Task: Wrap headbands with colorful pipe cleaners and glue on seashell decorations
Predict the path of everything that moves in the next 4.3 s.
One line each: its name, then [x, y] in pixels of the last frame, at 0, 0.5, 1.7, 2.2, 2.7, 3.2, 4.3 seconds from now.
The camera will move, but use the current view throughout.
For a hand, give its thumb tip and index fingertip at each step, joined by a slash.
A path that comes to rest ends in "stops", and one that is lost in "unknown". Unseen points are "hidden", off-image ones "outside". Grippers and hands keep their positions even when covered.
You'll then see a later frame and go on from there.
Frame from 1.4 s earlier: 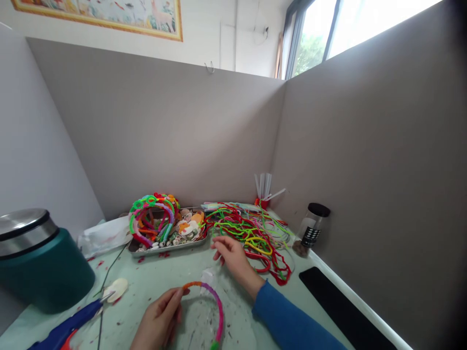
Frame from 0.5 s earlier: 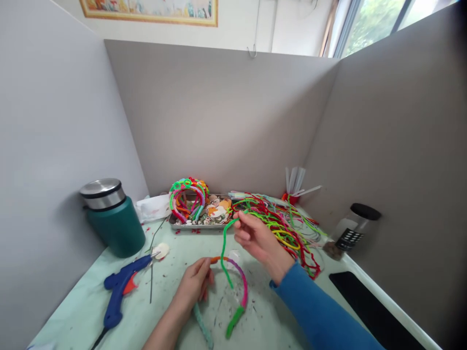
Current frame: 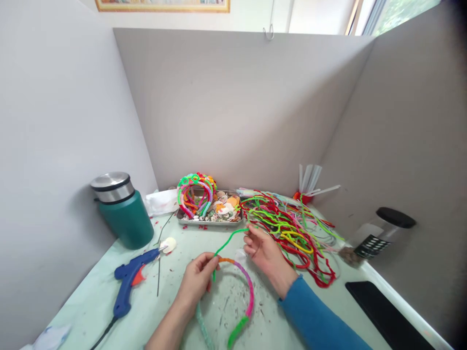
multicolored wrapped headband: [231, 262] [230, 258] [226, 257] [228, 259] [232, 263] [240, 269] [228, 263]
green pipe cleaner: [227, 242] [222, 237] [222, 236] [223, 236] [230, 246] [246, 235] [244, 232]
left hand: [220, 256]/[220, 264] [217, 254]/[217, 260] [219, 259]/[217, 259] [214, 254]/[218, 259] [221, 259]/[224, 261] [226, 266]/[227, 264] [226, 266]/[222, 265]
right hand: [251, 227]/[250, 227] [248, 232]/[246, 224] [232, 250]/[237, 261] [236, 247]/[236, 257] [232, 254]/[227, 253] [244, 239]/[243, 246] [231, 267]/[225, 264]

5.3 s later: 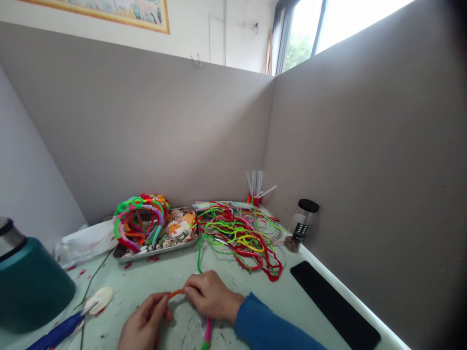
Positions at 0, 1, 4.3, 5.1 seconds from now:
multicolored wrapped headband: [180, 292] [172, 296] [174, 303] [145, 330]
orange pipe cleaner: hidden hidden [230, 205] [168, 291]
right hand: [187, 290]/[184, 295] [189, 292]/[184, 299] [240, 206]/[239, 207] [183, 286]/[184, 294]

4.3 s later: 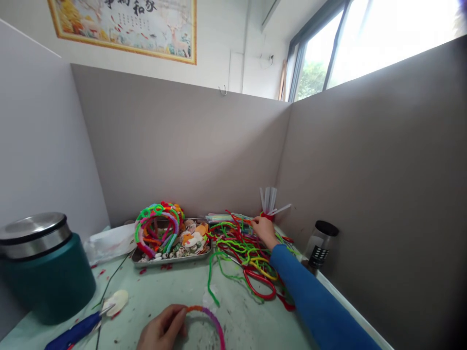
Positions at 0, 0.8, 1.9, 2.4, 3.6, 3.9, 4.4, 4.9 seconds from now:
multicolored wrapped headband: [200, 309] [178, 329] stops
orange pipe cleaner: [243, 220] [182, 302] [178, 314] [188, 302] [178, 310] [176, 315] [181, 311] [189, 300]
left hand: [188, 309]/[192, 318] [180, 304]/[183, 301] [178, 304]/[176, 322] [185, 307]/[185, 321] [188, 311]/[186, 309] [184, 309]/[183, 312] [181, 306]/[180, 320] [185, 308]/[185, 308]
right hand: [254, 222]/[252, 223] [197, 299]/[197, 307] [191, 325]/[184, 330] [198, 296]/[199, 303] [192, 306]/[191, 316] [193, 309]/[189, 314] [192, 312]/[187, 318] [196, 301]/[195, 306]

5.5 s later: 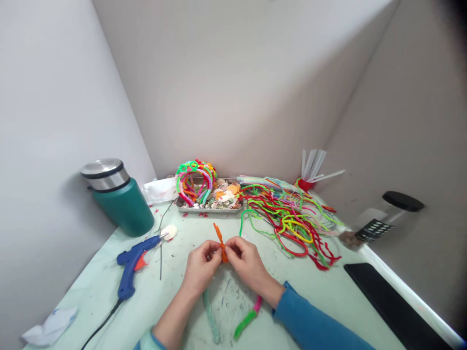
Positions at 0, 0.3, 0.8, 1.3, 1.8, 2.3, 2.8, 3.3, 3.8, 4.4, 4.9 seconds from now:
orange pipe cleaner: [223, 246] [221, 245] [225, 243] [234, 242] [233, 243] [218, 247] [220, 250] [221, 252] [218, 253] [224, 247] [222, 253]
left hand: [222, 250]/[224, 252] [221, 250]/[221, 253] [222, 248]/[221, 249] [225, 248]/[224, 251] [228, 251]/[230, 249] [221, 245]/[217, 249] [221, 244]/[217, 246] [217, 244]/[214, 246] [216, 242]/[212, 246] [213, 243]/[209, 238] [212, 243]/[209, 236]
right hand: [228, 249]/[226, 253] [229, 249]/[226, 251] [231, 246]/[229, 249] [239, 235]/[239, 238] [234, 235]/[236, 239] [223, 250]/[222, 252] [225, 251]/[228, 252] [225, 249]/[228, 252] [225, 251]/[225, 255] [232, 238]/[232, 244] [233, 238]/[233, 245]

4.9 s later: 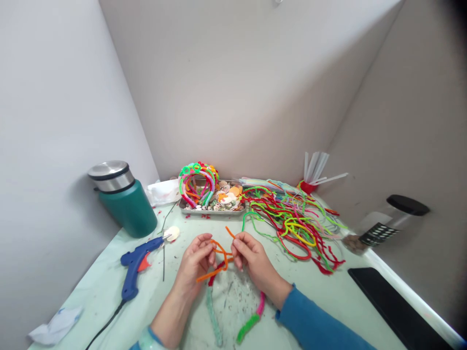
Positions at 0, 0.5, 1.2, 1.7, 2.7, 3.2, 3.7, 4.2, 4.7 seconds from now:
orange pipe cleaner: [225, 255] [239, 258] [237, 255] [230, 252] [228, 245] [223, 251] [221, 247] [222, 251] [226, 231]
left hand: [215, 245]/[212, 238] [231, 259]/[233, 260] [231, 256]/[231, 254] [227, 251]/[223, 254] [225, 245]/[222, 254] [214, 239]/[217, 244] [204, 235]/[204, 237] [202, 234]/[206, 232] [206, 234]/[209, 230]
right hand: [236, 240]/[236, 247] [243, 235]/[242, 238] [234, 241]/[235, 250] [232, 243]/[235, 250] [231, 251]/[229, 245] [237, 236]/[232, 244] [243, 235]/[234, 243] [243, 233]/[235, 241] [246, 234]/[237, 232]

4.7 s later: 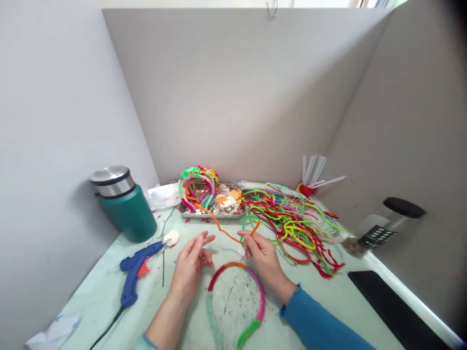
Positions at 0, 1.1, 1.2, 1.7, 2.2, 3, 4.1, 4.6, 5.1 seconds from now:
orange pipe cleaner: [226, 234] [234, 228] [232, 227] [227, 223] [226, 223] [226, 222] [224, 223] [225, 223] [226, 229]
yellow-handled scissors: hidden hidden hidden hidden hidden hidden [314, 197] [329, 258] [337, 334]
dark red pipe cleaner: hidden hidden hidden hidden hidden hidden [300, 198] outside outside
left hand: [206, 238]/[209, 234] [228, 260]/[229, 259] [229, 259]/[230, 258] [219, 252]/[219, 256] [219, 252]/[220, 253] [219, 251]/[221, 253] [218, 252]/[219, 259] [217, 252]/[220, 251] [217, 254]/[220, 250]
right hand: [246, 237]/[237, 235] [239, 251]/[228, 243] [238, 251]/[227, 243] [271, 239]/[264, 232] [282, 226]/[276, 224] [282, 203]/[284, 199] [306, 186]/[306, 199] [316, 250]/[314, 258] [346, 343]/[339, 343]

